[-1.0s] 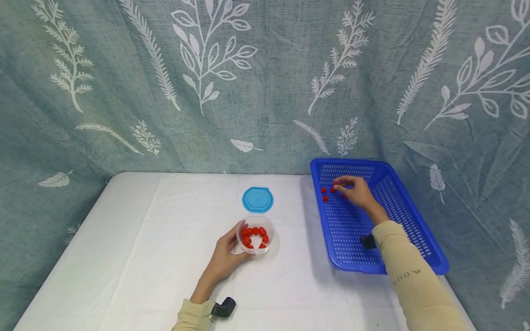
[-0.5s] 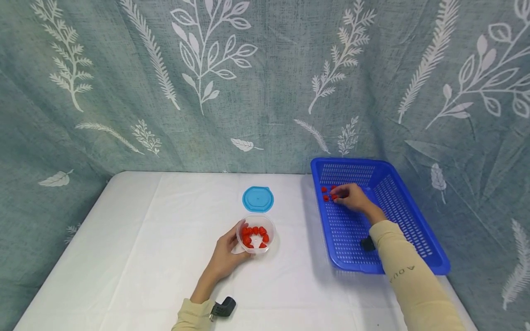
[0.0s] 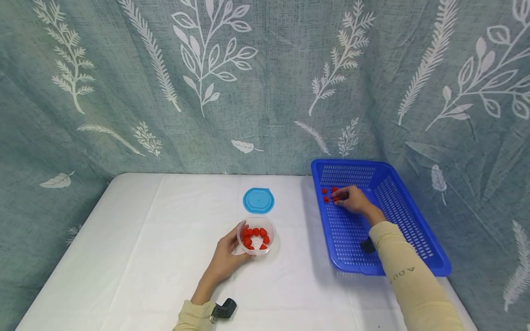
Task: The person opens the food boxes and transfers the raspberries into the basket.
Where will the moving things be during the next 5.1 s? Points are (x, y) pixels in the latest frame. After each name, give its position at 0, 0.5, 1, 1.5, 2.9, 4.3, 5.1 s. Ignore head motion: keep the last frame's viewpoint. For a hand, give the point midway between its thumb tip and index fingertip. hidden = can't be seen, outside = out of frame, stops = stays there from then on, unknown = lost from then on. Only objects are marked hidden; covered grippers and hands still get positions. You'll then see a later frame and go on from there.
right hand: (337, 199) (335, 187) (308, 195) (268, 236) (260, 239) (257, 238) (262, 236)

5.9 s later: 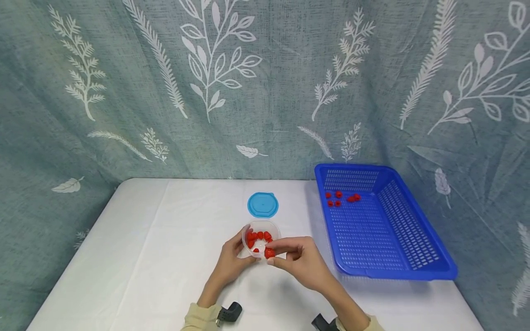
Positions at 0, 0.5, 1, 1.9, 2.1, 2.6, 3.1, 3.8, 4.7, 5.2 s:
red raspberry: (269, 253) (309, 218) (348, 178) (358, 173) (355, 182) (351, 195) (348, 201) (345, 204) stops
right hand: (273, 251) (314, 218) (350, 177) (359, 172) (355, 180) (353, 195) (349, 201) (347, 204) (317, 196) (272, 234)

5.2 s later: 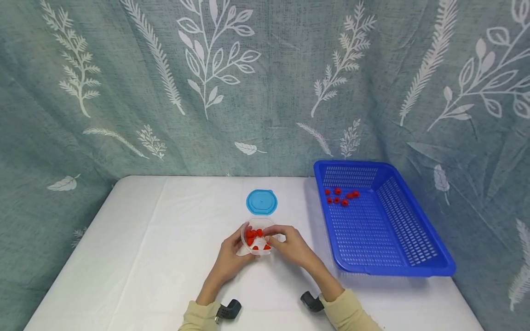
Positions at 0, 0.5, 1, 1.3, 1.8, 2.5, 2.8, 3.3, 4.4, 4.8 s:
red raspberry: hidden hidden hidden hidden hidden hidden hidden (266, 236) (340, 189) (352, 177)
right hand: (271, 232) (265, 238) (264, 243) (264, 243) (263, 244) (261, 242) (262, 238) (269, 235) (340, 188) (353, 177)

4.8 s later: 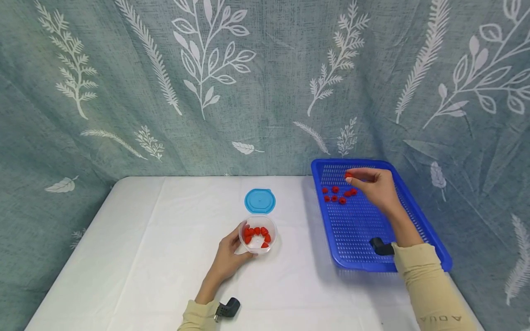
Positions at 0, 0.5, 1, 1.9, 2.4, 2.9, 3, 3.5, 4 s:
red raspberry: (349, 175) (354, 176) (353, 190) (351, 204) stops
right hand: (350, 175) (355, 178) (354, 191) (353, 203) (349, 191) (321, 186) (313, 191) (276, 227) (268, 231)

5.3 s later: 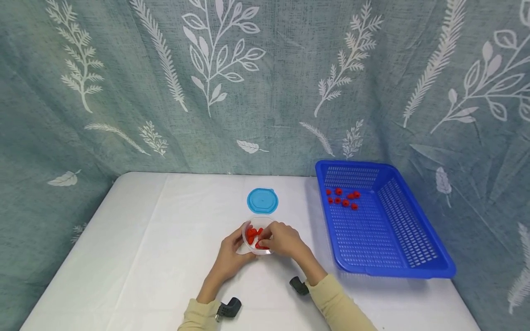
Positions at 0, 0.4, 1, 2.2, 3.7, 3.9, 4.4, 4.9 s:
red raspberry: hidden hidden (261, 233) (284, 222) (362, 184) (363, 190) (363, 199) (362, 200)
right hand: (266, 241) (265, 235) (268, 231) (290, 219) (366, 182) (368, 189) (367, 197) (365, 197)

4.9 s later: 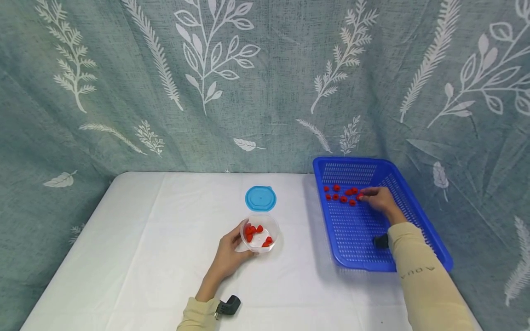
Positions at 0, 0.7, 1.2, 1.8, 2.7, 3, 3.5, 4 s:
right hand: (363, 194) (341, 181) (289, 206) (267, 229) (267, 233) stops

